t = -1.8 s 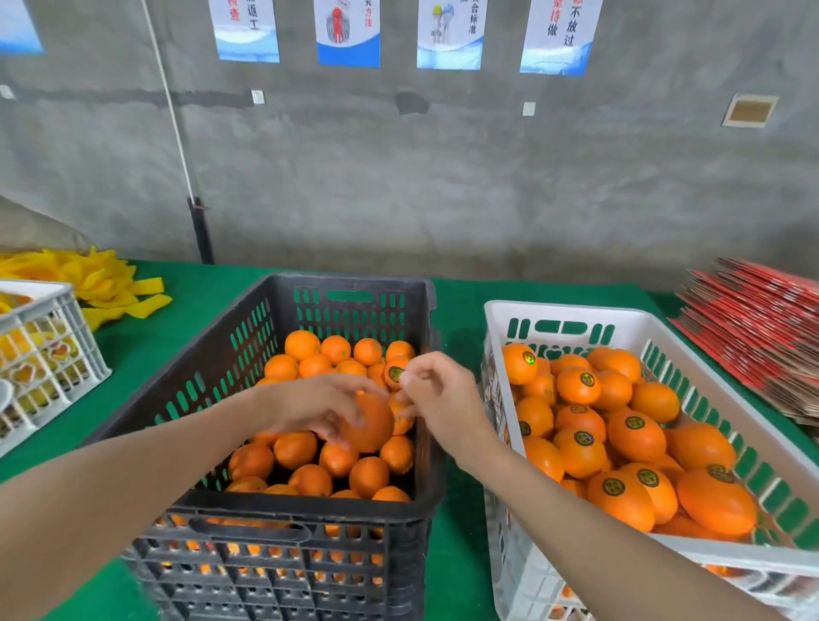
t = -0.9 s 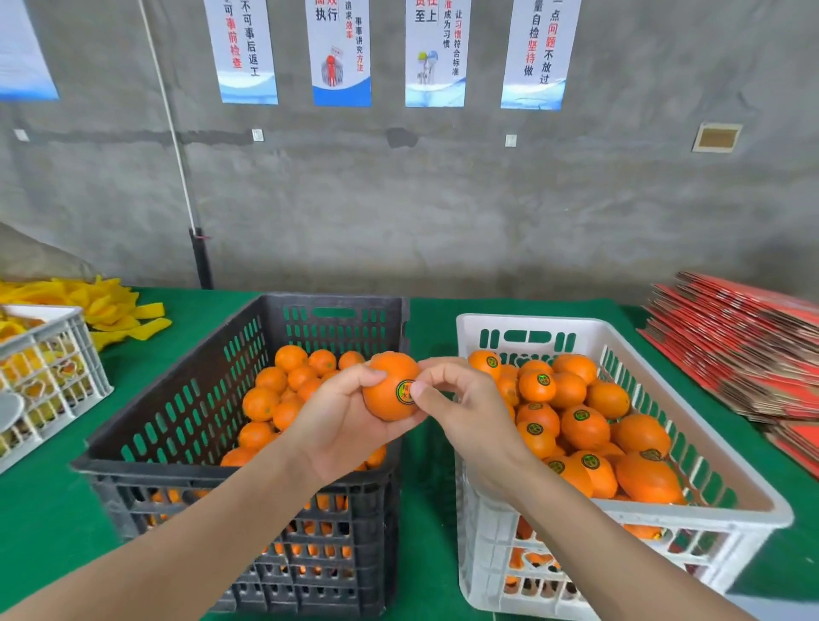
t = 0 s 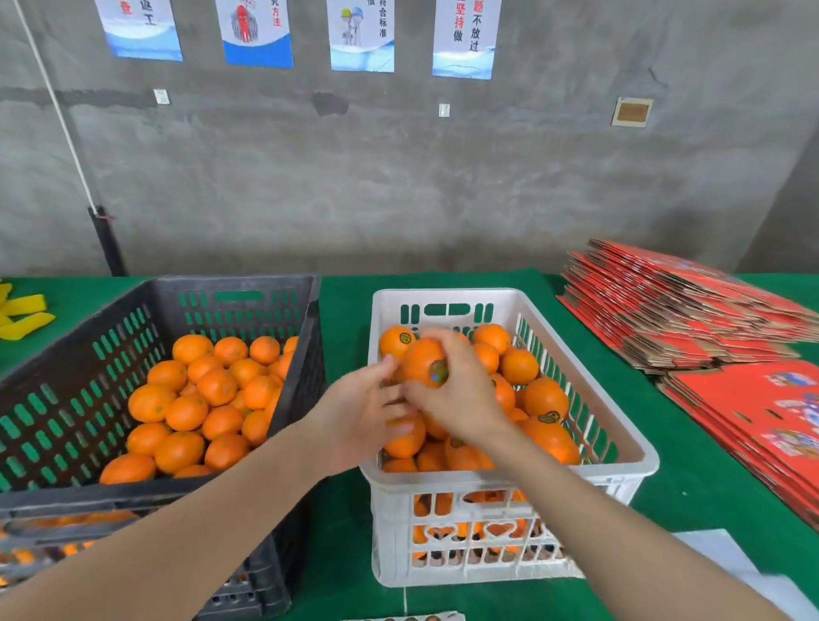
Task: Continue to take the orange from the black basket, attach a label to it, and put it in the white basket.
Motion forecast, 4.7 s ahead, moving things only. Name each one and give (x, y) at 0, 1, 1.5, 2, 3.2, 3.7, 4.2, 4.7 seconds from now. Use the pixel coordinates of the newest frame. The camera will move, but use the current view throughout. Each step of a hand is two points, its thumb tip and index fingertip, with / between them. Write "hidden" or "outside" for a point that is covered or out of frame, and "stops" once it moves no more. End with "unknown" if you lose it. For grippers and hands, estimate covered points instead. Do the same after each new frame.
orange: hidden hidden hidden (236, 349) (325, 620) outside (346, 604) (346, 617)
left hand: (404, 367)/(425, 372) (232, 362)/(247, 363) unknown
right hand: (404, 382)/(416, 331) (219, 383)/(209, 351) (225, 394)/(217, 361) (249, 381)/(232, 357) outside (396, 598)/(386, 581) outside outside

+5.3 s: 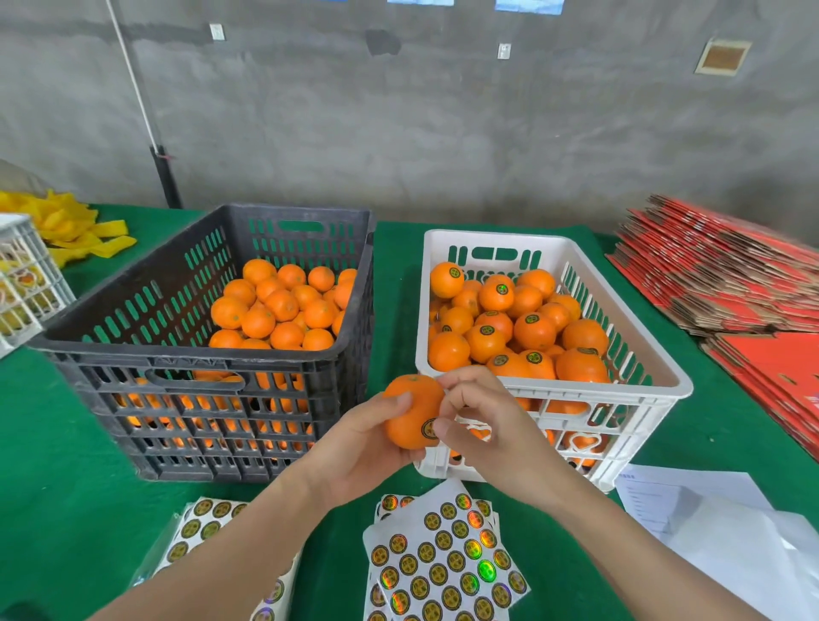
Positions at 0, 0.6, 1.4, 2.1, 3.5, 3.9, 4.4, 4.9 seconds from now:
orange: (415, 411) (422, 413) (492, 261) hidden (465, 264) stops
orange: hidden hidden hidden hidden (264, 206) (349, 305) (410, 479) (402, 467)
sheet of round stickers: (443, 558) (443, 558) (443, 558) (443, 558) (443, 558) (443, 558) (424, 576) (411, 563)
round holographic sticker: (431, 429) (439, 429) (502, 255) hidden hidden hidden hidden hidden
left hand: (421, 405)/(444, 394) (435, 417)/(437, 386) (484, 353)/(476, 346) (449, 290)/(446, 295) (282, 213)/(276, 184) (360, 300)/(375, 295) (436, 476)/(418, 493) (424, 459)/(419, 471)
right hand: (428, 421)/(436, 428) (422, 426)/(449, 354) (486, 271)/(499, 240) (449, 263)/(453, 239) (329, 303)/(316, 295) (424, 469)/(401, 453) (438, 485)/(430, 484) (423, 495)/(412, 480)

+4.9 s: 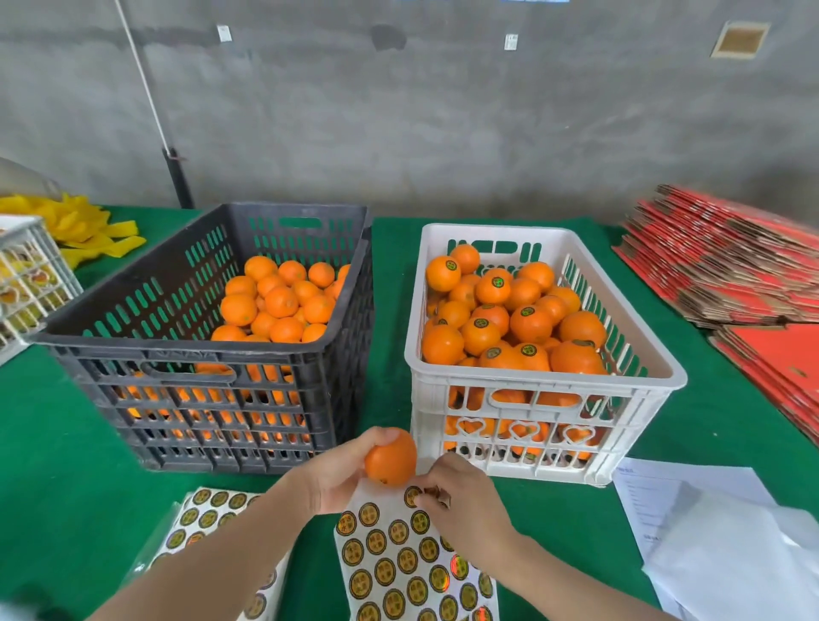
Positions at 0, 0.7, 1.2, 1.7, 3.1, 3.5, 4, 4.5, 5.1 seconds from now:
orange: (390, 458) (400, 476) (401, 424) (415, 401) (485, 253) (474, 264) hidden hidden (473, 267)
sheet of round stickers: (402, 553) (395, 566) (387, 508) stops
round holographic sticker: (415, 495) (420, 504) (444, 429) (424, 408) hidden hidden hidden hidden hidden
left hand: (408, 450)/(410, 462) (425, 463)/(417, 485) (406, 429)/(425, 412) (422, 405)/(442, 385) (488, 342)/(477, 331) (490, 341)/(480, 333) (490, 343)/(476, 341) (490, 348)/(475, 344) (391, 278)/(373, 290)
right hand: (412, 486)/(401, 472) (425, 503)/(421, 514) (442, 424)/(441, 436) (426, 398)/(428, 407) (479, 258)/(488, 233) (476, 281)/(486, 230) (466, 258)/(458, 251) (468, 272)/(466, 257) (376, 213)/(372, 199)

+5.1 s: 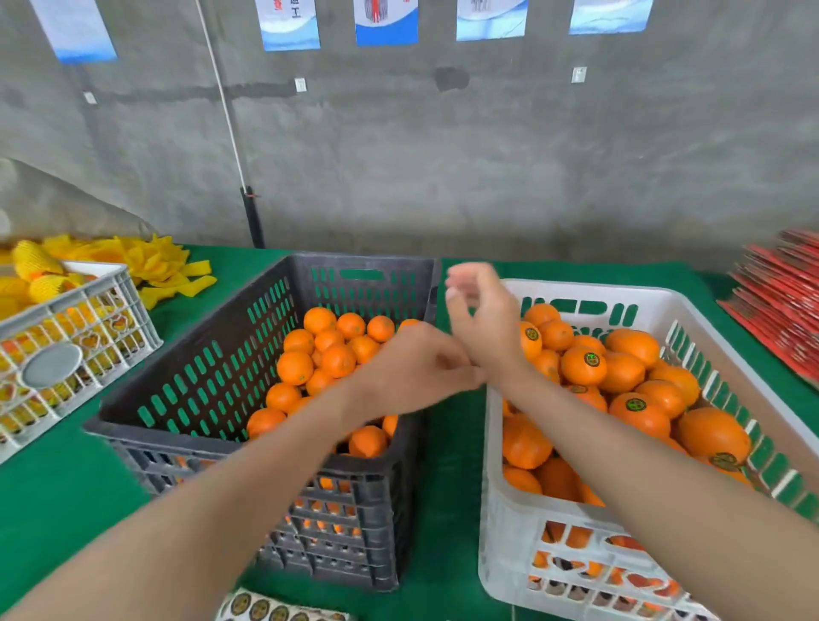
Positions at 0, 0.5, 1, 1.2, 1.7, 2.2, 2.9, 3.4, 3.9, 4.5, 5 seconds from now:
orange: hidden hidden (309, 434) (320, 370) (352, 380) (466, 451) (482, 551) (448, 615) outside (472, 592) (472, 583)
right hand: (456, 291)/(452, 274) (341, 394)/(345, 370) (349, 383)/(348, 370) (376, 375)/(356, 355) (362, 411)/(364, 342) (479, 436)/(441, 414) (480, 578)/(477, 488) outside/(503, 611) outside outside/(497, 609) outside

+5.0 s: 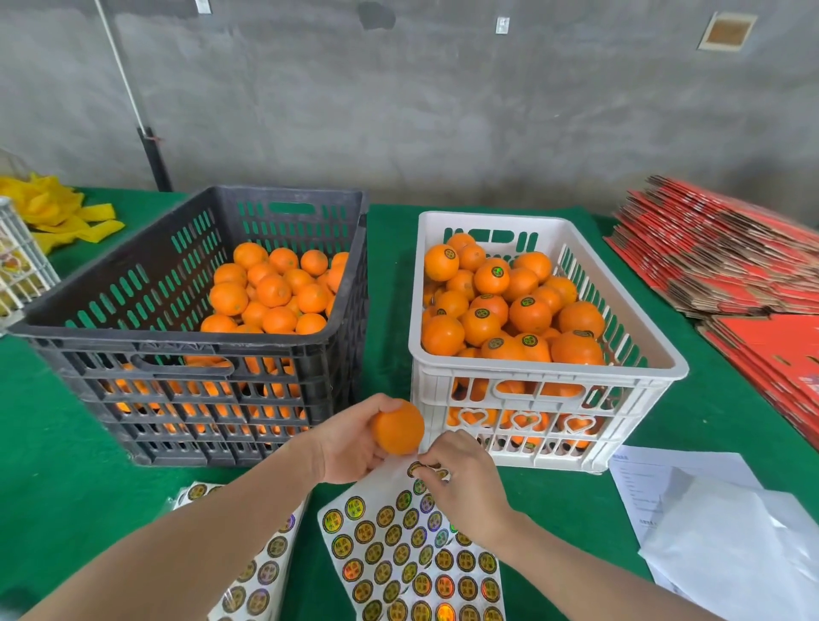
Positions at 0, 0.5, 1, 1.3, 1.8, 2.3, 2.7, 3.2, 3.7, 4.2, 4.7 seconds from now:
orange: (398, 428) (409, 450) (418, 418) (417, 415) (473, 348) (530, 253) (510, 252) stops
sheet of round stickers: (386, 535) (387, 543) (388, 524) (388, 524) (388, 524) (388, 524) (388, 524) (388, 524) (387, 563) (390, 570) (402, 541)
round holographic sticker: (417, 470) (448, 437) (432, 426) (431, 423) (487, 358) (536, 245) (529, 245) (522, 244) (515, 243) stops
left hand: (410, 408)/(422, 435) (425, 456)/(425, 448) (427, 444)/(430, 405) (428, 440)/(428, 405) (482, 364)/(488, 327) (482, 344)/(481, 340) (491, 349)/(480, 334) (466, 313)/(473, 313) (400, 407)/(404, 376) (395, 504)/(396, 458) (419, 460)/(402, 469)
right hand: (416, 475)/(421, 470) (457, 439)/(451, 444) (430, 419)/(435, 427) (425, 416)/(438, 422) (448, 382)/(472, 309) (520, 266)/(534, 234) (511, 266)/(519, 229) (494, 247)/(489, 240) (414, 503)/(422, 481) (420, 510)/(428, 482) (431, 463)/(433, 447)

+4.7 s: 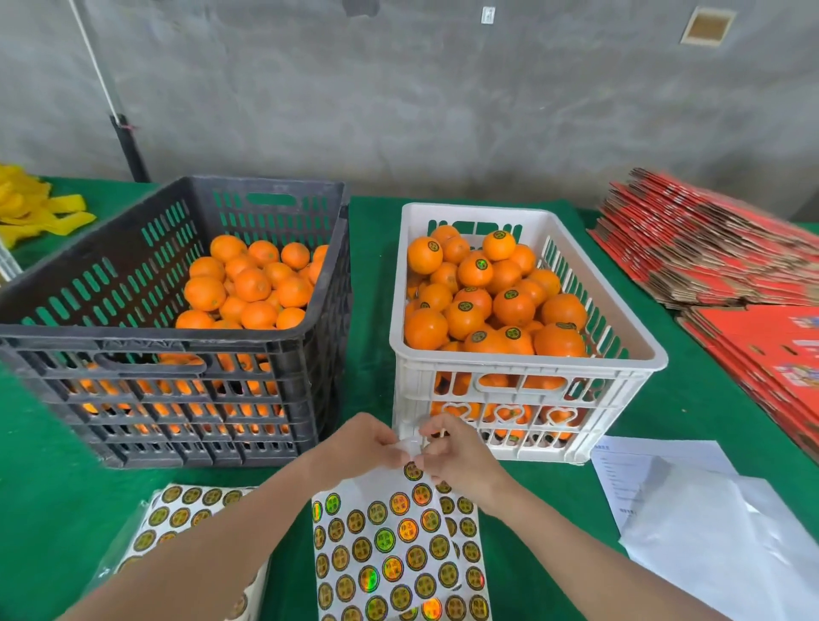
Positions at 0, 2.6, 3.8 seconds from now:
orange: hidden (248, 271) (399, 327)
sheet of round stickers: (384, 538) hidden (407, 488)
round holographic sticker: hidden (283, 234) (411, 326)
left hand: (401, 456)/(384, 465) (249, 278)/(271, 258) (389, 315)/(412, 314)
right hand: (413, 458)/(415, 442) (287, 238)/(283, 232) (407, 311)/(409, 271)

